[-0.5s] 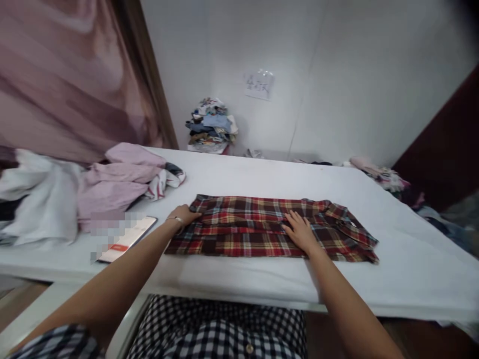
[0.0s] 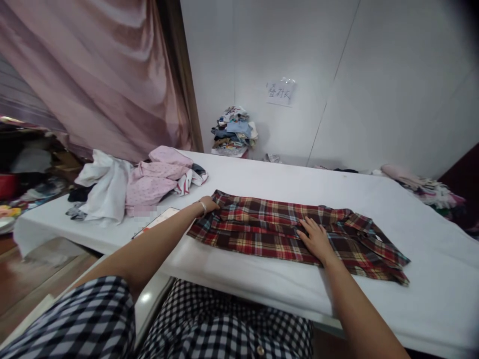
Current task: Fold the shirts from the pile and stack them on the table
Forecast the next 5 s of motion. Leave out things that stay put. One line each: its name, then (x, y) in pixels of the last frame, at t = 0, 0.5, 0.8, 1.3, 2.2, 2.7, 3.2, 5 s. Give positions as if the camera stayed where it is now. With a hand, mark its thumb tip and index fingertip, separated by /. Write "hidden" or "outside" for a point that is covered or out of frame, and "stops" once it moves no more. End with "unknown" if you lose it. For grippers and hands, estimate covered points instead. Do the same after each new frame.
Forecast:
red plaid shirt: (295, 231) (311, 236) (313, 233) (308, 233) (281, 225) (267, 226) (286, 228) (289, 226)
right hand: (299, 231)/(299, 221) (308, 225)/(306, 218) (310, 225)/(306, 219) (307, 226)/(303, 221) (331, 223)/(325, 217) (284, 213)/(282, 205) (280, 216)/(279, 211) (311, 265)/(310, 262)

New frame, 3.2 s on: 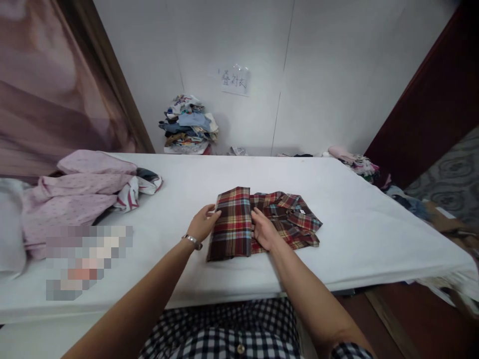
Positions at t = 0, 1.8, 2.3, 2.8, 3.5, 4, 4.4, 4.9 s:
red plaid shirt: (258, 222) (261, 219) (260, 218) (253, 175) (237, 221) (236, 217) (237, 222) (237, 223)
left hand: (223, 211)/(219, 205) (256, 197)/(252, 185) (264, 197)/(258, 196) (246, 150)/(245, 150) (205, 230)/(217, 218) (218, 206)/(218, 208) (216, 212)/(217, 215) (222, 199)/(226, 206)
right hand: (251, 211)/(250, 206) (285, 251)/(284, 247) (270, 232)/(271, 234) (275, 193)/(281, 184) (275, 230)/(273, 216) (268, 207)/(274, 194) (268, 220)/(274, 205) (268, 207)/(269, 198)

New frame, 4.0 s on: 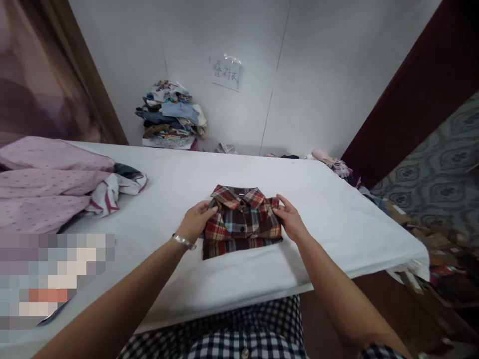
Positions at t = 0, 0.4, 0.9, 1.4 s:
left hand: (221, 210)/(219, 211) (218, 216)/(216, 219) (224, 202)/(226, 208) (215, 207)/(211, 204)
right hand: (272, 210)/(274, 196) (271, 223)/(274, 206) (270, 209)/(270, 200) (269, 211)/(270, 200)

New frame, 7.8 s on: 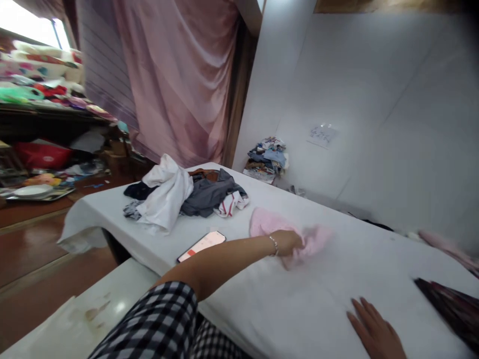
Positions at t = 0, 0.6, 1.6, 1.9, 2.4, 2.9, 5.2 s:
pink dotted shirt: (288, 237) (300, 249) (337, 266) (354, 242) (321, 273) (336, 276) (355, 284)
left hand: (293, 247)/(304, 251) (284, 245)/(285, 248) (285, 239)/(284, 237) (296, 178)/(300, 174) (298, 241)/(293, 233) (278, 223)/(275, 229) (294, 244)/(292, 249)
right hand: (356, 327)/(346, 310) (358, 316)/(353, 301) (366, 232)/(359, 230) (390, 225)/(383, 231) (387, 288)/(382, 280) (429, 317)/(415, 304) unknown

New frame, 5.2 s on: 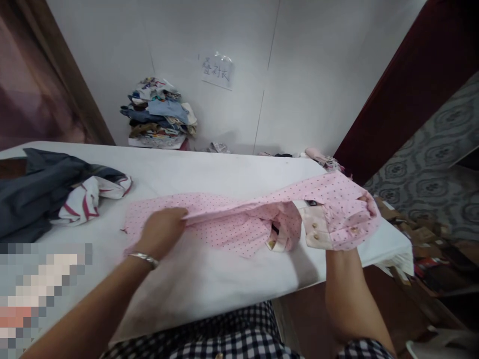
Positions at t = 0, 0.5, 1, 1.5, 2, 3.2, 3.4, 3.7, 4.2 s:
pink dotted shirt: (247, 219) (235, 213) (225, 208) (226, 209) (221, 201) (219, 213) (221, 202) (217, 207) (214, 212)

